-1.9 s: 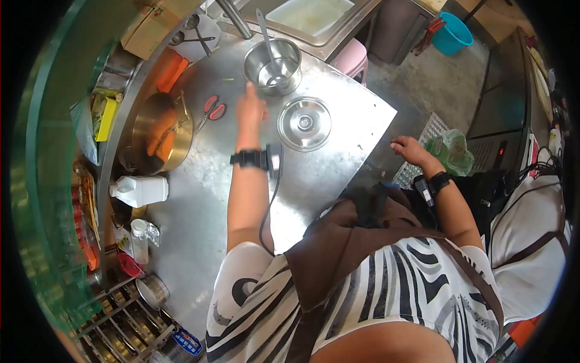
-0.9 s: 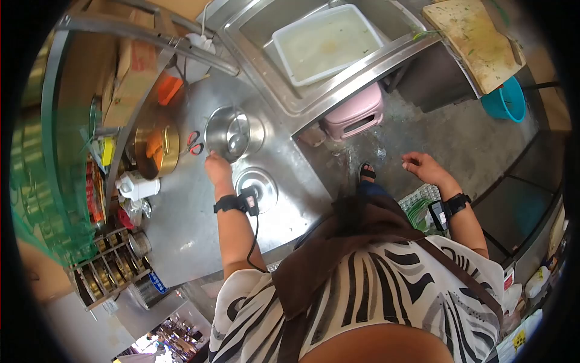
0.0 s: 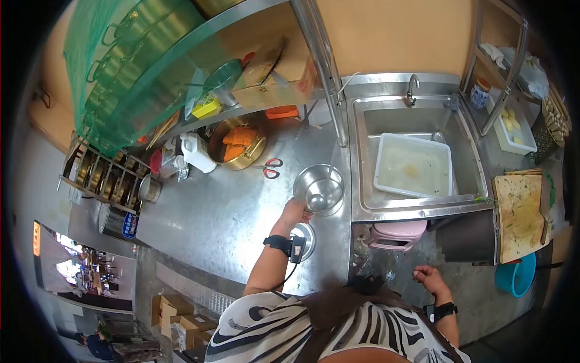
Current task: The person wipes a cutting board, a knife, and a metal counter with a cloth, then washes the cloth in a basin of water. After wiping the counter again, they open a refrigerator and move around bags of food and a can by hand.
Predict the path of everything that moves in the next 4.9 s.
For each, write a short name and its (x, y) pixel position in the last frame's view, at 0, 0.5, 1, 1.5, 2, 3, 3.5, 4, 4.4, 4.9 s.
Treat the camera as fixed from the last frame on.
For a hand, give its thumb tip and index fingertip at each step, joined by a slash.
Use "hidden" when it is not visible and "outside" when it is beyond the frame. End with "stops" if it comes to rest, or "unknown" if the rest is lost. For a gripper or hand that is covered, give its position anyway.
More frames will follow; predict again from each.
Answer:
steel pot with ladle: (319, 189) (250, 131) (250, 62) hidden hidden (256, 56) (256, 56) (256, 56) hidden hidden
round steel lid: (303, 241) (303, 241) (303, 241) (303, 241) (291, 229) (244, 39) hidden hidden hidden hidden
left hand: (306, 200)/(307, 207) (215, 145)/(219, 152) (221, 58)/(226, 64) (267, 144)/(270, 147) (286, 231)/(288, 222) (235, 43)/(235, 35) (234, 44)/(237, 38) (342, 159)/(343, 147) (463, 205)/(463, 190) (514, 243)/(514, 235)
right hand: (415, 274)/(416, 270) (408, 278)/(408, 275) (406, 292)/(406, 289) (403, 296)/(404, 293) (400, 288)/(403, 284) (400, 293)/(402, 290) (406, 299)/(408, 298) (468, 281)/(461, 287) (510, 279)/(504, 284) (535, 268)/(531, 269)

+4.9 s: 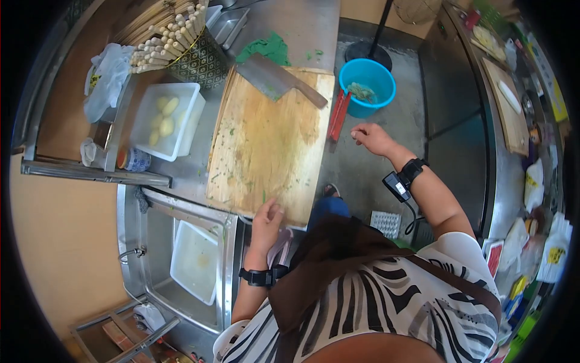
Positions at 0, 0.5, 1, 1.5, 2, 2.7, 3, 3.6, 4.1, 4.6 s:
cleaver with wooden handle: (275, 79) (267, 77) (262, 87) (255, 118) (239, 123) (242, 117) (246, 126) (219, 176) (195, 158) (193, 150)
green cloth: (266, 49) (266, 49) (260, 53) (241, 70) (258, 137) (224, 147) (244, 155) (227, 110) (219, 140) (176, 120)
left hand: (281, 211)/(274, 199) (298, 125)/(297, 124) (304, 117)/(303, 122) (313, 133)/(311, 141) (307, 160)/(301, 166) (296, 170)/(282, 175) (294, 175)/(287, 179) (288, 192)/(266, 198) (255, 171)/(238, 171) (264, 169)/(239, 172)
right hand: (351, 135)/(350, 137) (302, 112)/(309, 102) (273, 53)/(265, 45) (258, 70)/(248, 69) (267, 154)/(256, 161) (229, 142)/(211, 141) (256, 146)/(243, 151) (219, 101)/(212, 101) (226, 130)/(210, 129) (168, 109)/(157, 110)

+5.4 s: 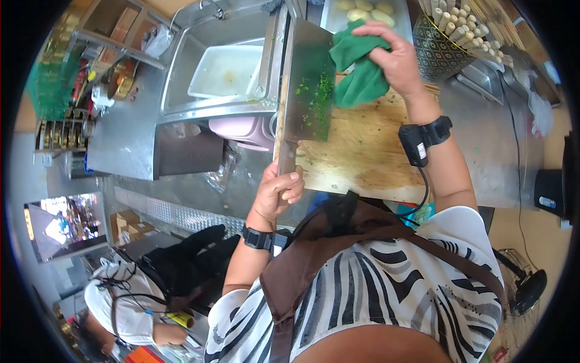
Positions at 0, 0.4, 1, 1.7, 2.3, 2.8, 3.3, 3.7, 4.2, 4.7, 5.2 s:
cleaver with wooden handle: (305, 89) (283, 194) (266, 320) (230, 312) (229, 301) (241, 310) (236, 315) (236, 324) (246, 297) (331, 217) (405, 147)
green cloth: (359, 65) (319, 164) (264, 317) (239, 315) (230, 276) (227, 301) (231, 276) (227, 286) (325, 281) (516, 185) (475, 141)
left hand: (298, 176)/(300, 143) (314, 260)/(301, 235) (296, 326)/(288, 320) (258, 322)/(262, 326) (245, 311)/(243, 304) (245, 310)/(243, 309) (257, 327)/(253, 321) (264, 335)/(258, 328) (273, 328)/(262, 317) (338, 280)/(324, 259) (404, 224)/(392, 201)
right hand: (368, 55)/(352, 40) (332, 125)/(313, 98) (260, 312)/(249, 308) (248, 317)/(240, 315) (236, 277)/(231, 277) (237, 306)/(231, 305) (228, 276)/(229, 274) (227, 282)/(226, 277) (321, 270)/(312, 252) (526, 190)/(524, 180) (464, 158)/(469, 147)

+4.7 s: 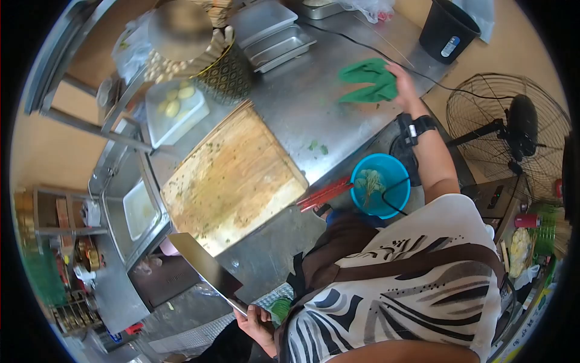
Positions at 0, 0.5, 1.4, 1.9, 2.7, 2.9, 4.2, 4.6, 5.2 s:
cleaver with wooden handle: (207, 265) (213, 182) (210, 180) (188, 200) (171, 238) (171, 233) (174, 215) (178, 220) hidden
green cloth: (369, 80) (298, 102) (266, 95) (275, 121) stops
bundle of bamboo skewers: (217, 130) (217, 130) (217, 130) (212, 136) (205, 130) (235, 125) outside outside hidden
left hand: (251, 306)/(235, 296) (245, 234)/(231, 225) (244, 229)/(232, 221) (225, 253)/(210, 241) (210, 278)/(197, 267) (211, 274)/(198, 264) (212, 256)/(204, 247) (220, 261)/(206, 251) unknown
right hand: (386, 69)/(378, 65) (308, 122)/(302, 110) (272, 98)/(267, 86) (238, 114)/(234, 108) (222, 120)/(218, 113) (241, 136)/(239, 130) outside outside unknown

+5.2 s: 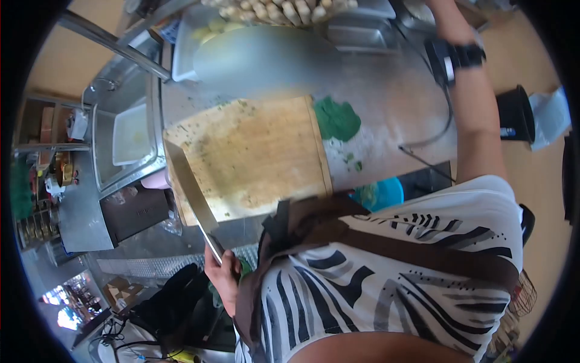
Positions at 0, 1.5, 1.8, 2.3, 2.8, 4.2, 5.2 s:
cleaver with wooden handle: hidden (194, 155) (206, 153) (291, 122) (305, 114) (412, 93) (396, 106)
green cloth: (336, 119) (266, 104) (426, 122) (364, 134) (436, 115) (349, 106) (321, 95)

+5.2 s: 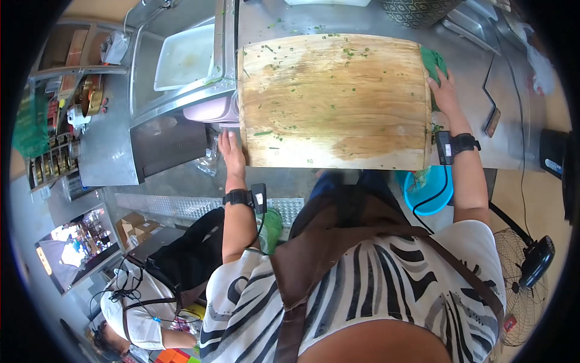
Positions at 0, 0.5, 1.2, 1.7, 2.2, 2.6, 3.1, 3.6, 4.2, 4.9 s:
green cloth: (433, 64) (435, 65) (433, 61) (223, 82) (402, 56) (275, 171) (415, 90) (324, 187) (452, 122) (416, 56)
wooden cutting board: (333, 103) (334, 104) (319, 118) (330, 98) (310, 121) (324, 98) (315, 112) (344, 104) (338, 97) (332, 86)
left hand: (231, 133)/(227, 130) (233, 116)/(234, 112) (237, 175)/(206, 105) (228, 183)/(197, 122) (231, 189)/(191, 122) (231, 194)/(190, 123) (239, 166)/(200, 101) (233, 159)/(200, 94) (229, 148)/(191, 83) (232, 148)/(190, 98)
right hand: (427, 79)/(436, 65) (430, 80)/(436, 67) (429, 36)/(423, 26) (219, 95)/(184, 77) (403, 51)/(402, 40) (247, 243)/(210, 228) (411, 89)/(405, 70) (322, 217)/(307, 211) (439, 121)/(437, 102) (405, 50)/(404, 38)

